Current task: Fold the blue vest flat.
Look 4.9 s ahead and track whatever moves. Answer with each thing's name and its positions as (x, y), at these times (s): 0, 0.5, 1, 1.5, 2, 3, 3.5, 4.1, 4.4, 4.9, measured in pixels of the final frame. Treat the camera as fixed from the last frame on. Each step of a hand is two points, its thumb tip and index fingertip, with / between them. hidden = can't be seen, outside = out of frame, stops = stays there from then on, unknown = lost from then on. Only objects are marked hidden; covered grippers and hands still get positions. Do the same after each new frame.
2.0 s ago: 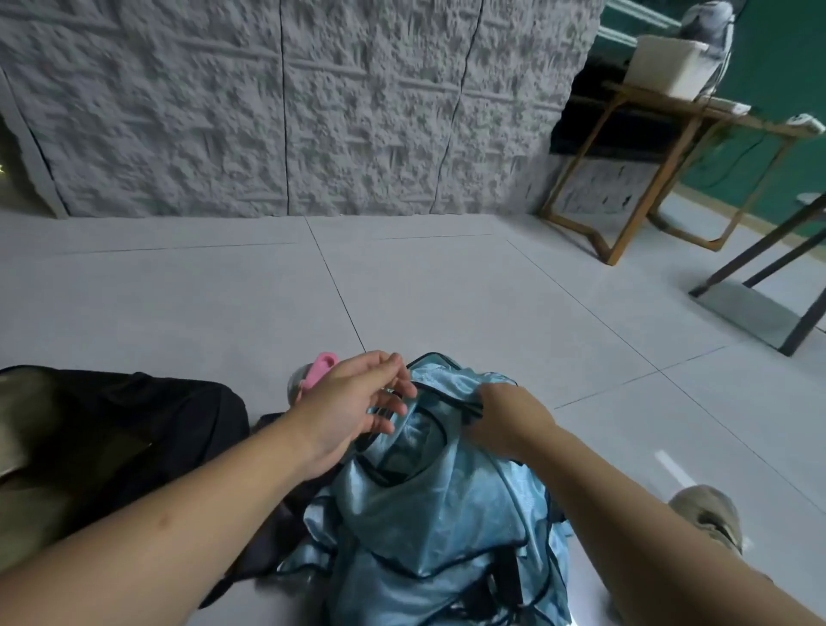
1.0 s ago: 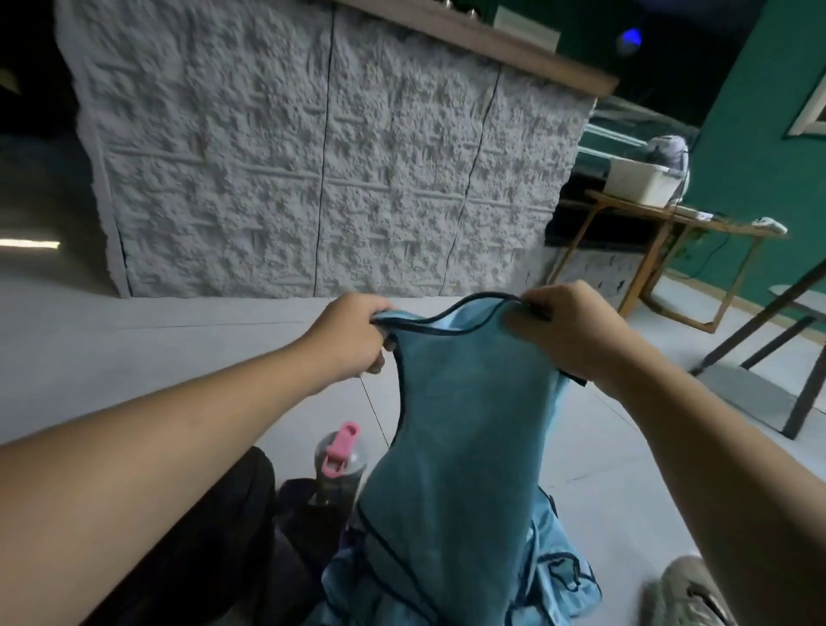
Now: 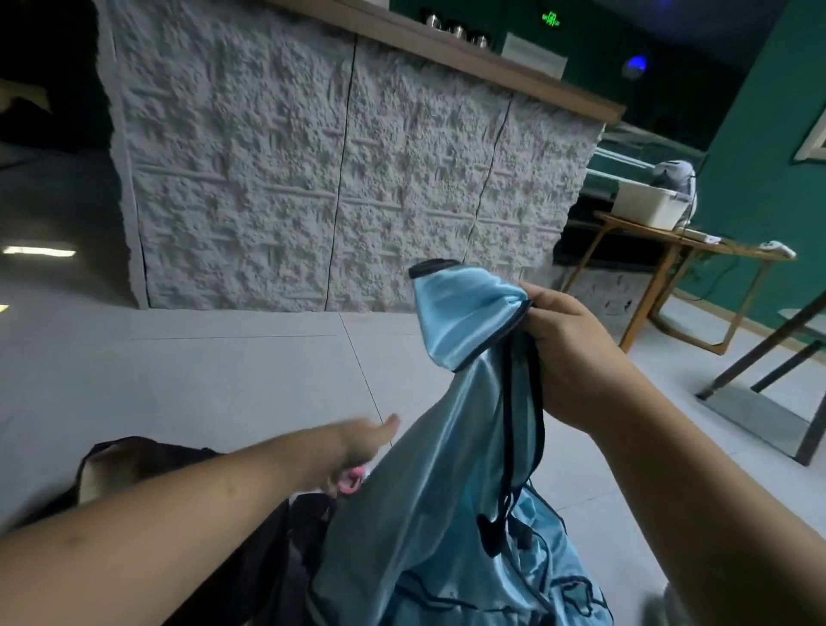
light blue satin vest with black trim: (439, 458) (437, 462) (432, 438) (426, 442) (424, 446) (418, 464) (412, 446) (376, 432) (414, 425) (436, 431)
left hand: (408, 422)/(386, 456) (382, 354)/(392, 364) (334, 282)/(341, 282) (325, 286)/(345, 271) (327, 297)/(341, 268) (472, 328)/(493, 294) (410, 327)/(455, 259) (357, 261)/(388, 214) (318, 299)/(343, 284) (394, 307)/(421, 314)
right hand: (492, 319)/(469, 311) (550, 315)/(529, 307) (612, 313)/(592, 298) (601, 289)/(585, 300) (595, 294)/(575, 300) (465, 284)/(424, 318) (461, 280)/(419, 318) (445, 394)/(428, 396) (455, 349)/(443, 367) (495, 295)/(463, 304)

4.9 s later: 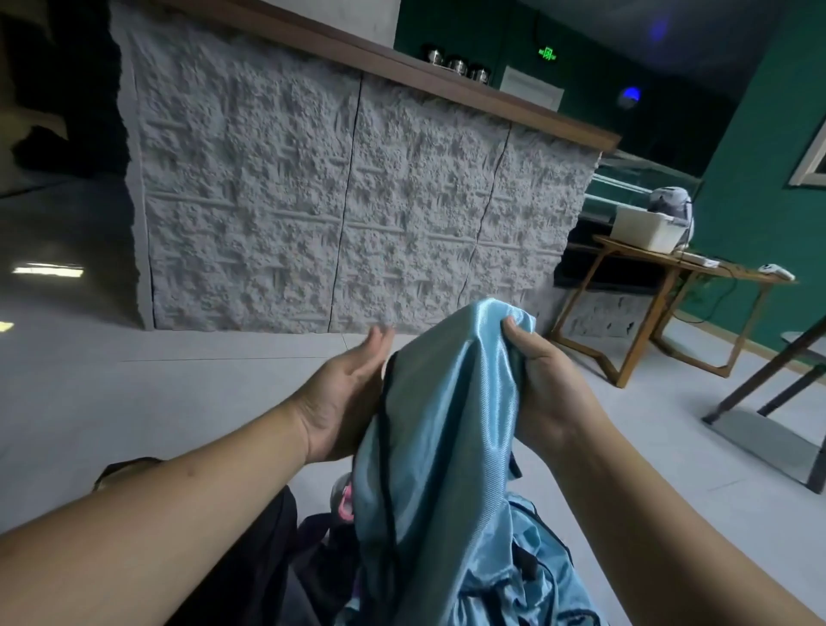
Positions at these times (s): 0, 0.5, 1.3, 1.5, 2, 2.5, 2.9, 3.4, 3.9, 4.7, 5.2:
light blue satin vest with black trim: (439, 458) (420, 432) (414, 487) (411, 466) (390, 478) (393, 474) (404, 552) outside outside outside outside
left hand: (398, 334)/(423, 341) (385, 360)/(409, 322) (349, 432)/(367, 391) (341, 391)/(377, 387) (358, 342)/(350, 346) (353, 424)/(348, 388) (336, 426)/(346, 426) outside outside/(260, 617) (332, 608)/(338, 593) (450, 586)/(449, 548)
right hand: (496, 323)/(464, 331) (470, 399)/(470, 346) (472, 405)/(462, 350) (486, 396)/(472, 352) (472, 389)/(467, 369) (493, 401)/(476, 408) (466, 421)/(472, 437) (402, 603)/(401, 613) outside (378, 585)/(378, 584) (506, 561)/(526, 570)

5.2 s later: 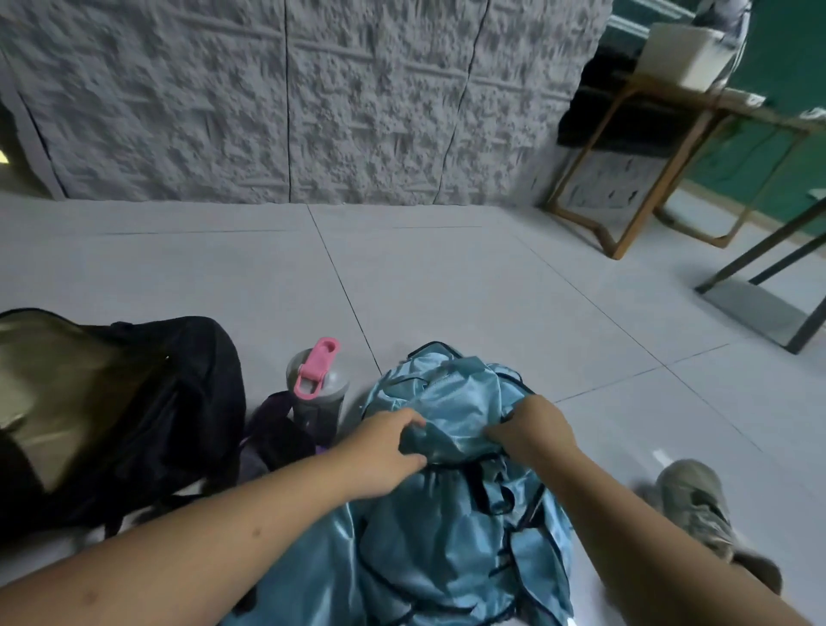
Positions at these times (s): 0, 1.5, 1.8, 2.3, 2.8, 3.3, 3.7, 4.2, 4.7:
light blue satin vest with black trim: (452, 419) (414, 389) (321, 309) (191, 246) hidden hidden (357, 124) (377, 283) (298, 268)
left hand: (426, 460)/(426, 422) (411, 246)/(435, 229) (375, 157)/(403, 130) (273, 133)/(261, 128) (333, 239)/(313, 247) (396, 200)/(358, 240) (395, 354)/(401, 322) (285, 269)/(287, 219) (191, 135)/(220, 184)
right hand: (491, 432)/(513, 441) (451, 328)/(451, 264) (389, 381)/(395, 372) (490, 229)/(490, 239) (479, 109)/(527, 174) outside/(454, 97) outside/(504, 48) (643, 48)/(599, 140) (605, 160)/(581, 170)

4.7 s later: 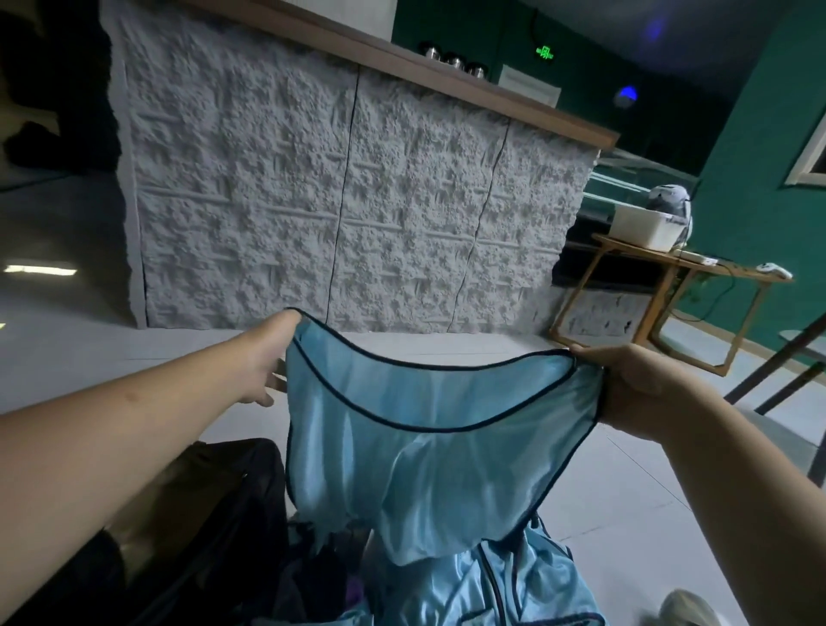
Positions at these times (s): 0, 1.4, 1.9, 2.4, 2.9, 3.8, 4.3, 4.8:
light blue satin vest with black trim: (426, 458) (410, 419) (400, 422) (403, 417) (437, 409) (405, 452) (426, 463) (488, 420)
left hand: (307, 329)/(317, 355) (279, 250)/(293, 258) (238, 253)/(256, 230) (269, 209)/(254, 216) (299, 162)/(291, 155) (455, 301)/(450, 305) (478, 299)/(427, 279) (498, 518)/(499, 431)
right hand: (568, 356)/(554, 361) (623, 314)/(609, 291) (620, 318)/(601, 322) (589, 334)/(589, 315) (661, 219)/(676, 215) (448, 306)/(463, 309) (453, 300)/(473, 294) (566, 229)/(572, 235)

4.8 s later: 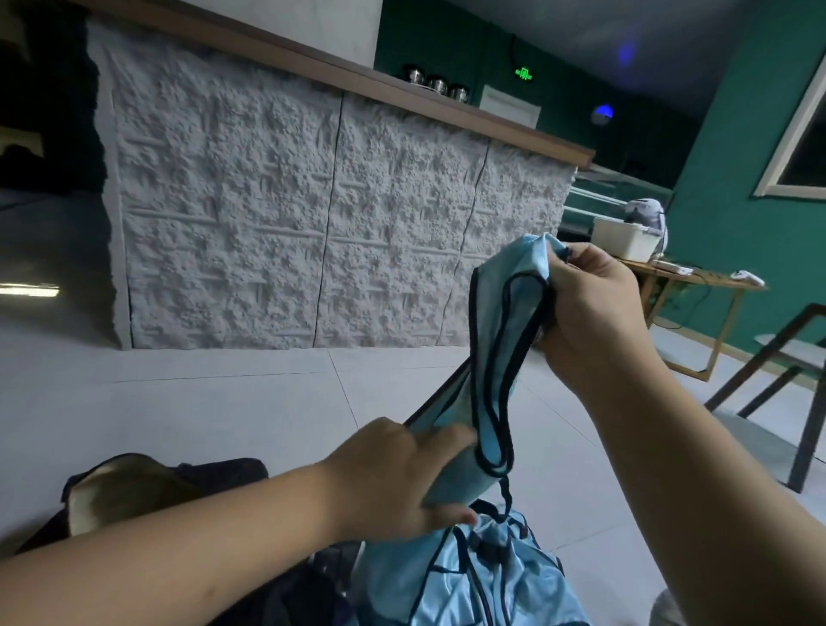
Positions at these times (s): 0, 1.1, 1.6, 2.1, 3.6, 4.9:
light blue satin vest with black trim: (465, 432) (433, 439) (412, 476) (449, 505) (410, 469) (377, 516)
left hand: (475, 527)/(476, 442) (403, 353)/(405, 346) unknown
right hand: (531, 249)/(537, 254) (594, 227)/(605, 239) (529, 275)/(535, 283) (547, 302)/(550, 310) (438, 372)/(415, 386) (433, 459)/(422, 445)

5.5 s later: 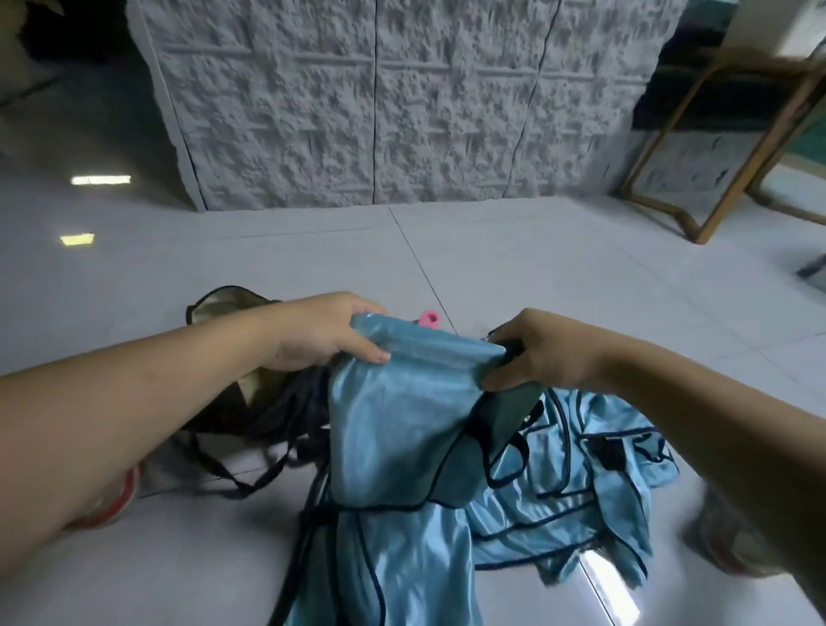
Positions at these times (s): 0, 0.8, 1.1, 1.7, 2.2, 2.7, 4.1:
light blue satin vest with black trim: (413, 416) (382, 514) (385, 526) (400, 499) stops
light blue satin vest with black trim: (561, 478) (561, 478) (561, 478) (561, 478) (561, 478) (536, 448) (561, 412)
left hand: (383, 364)/(391, 353) (361, 446)/(357, 429) (359, 472)/(340, 465) (394, 442)/(391, 428) (501, 397)/(502, 391) (544, 349)/(535, 353) (528, 317)/(514, 314)
right hand: (487, 386)/(515, 379) (444, 455)/(431, 430) (436, 468)/(427, 441) (433, 423)/(436, 397) (569, 381)/(583, 357) (505, 390)/(500, 384) (643, 290)/(629, 298)

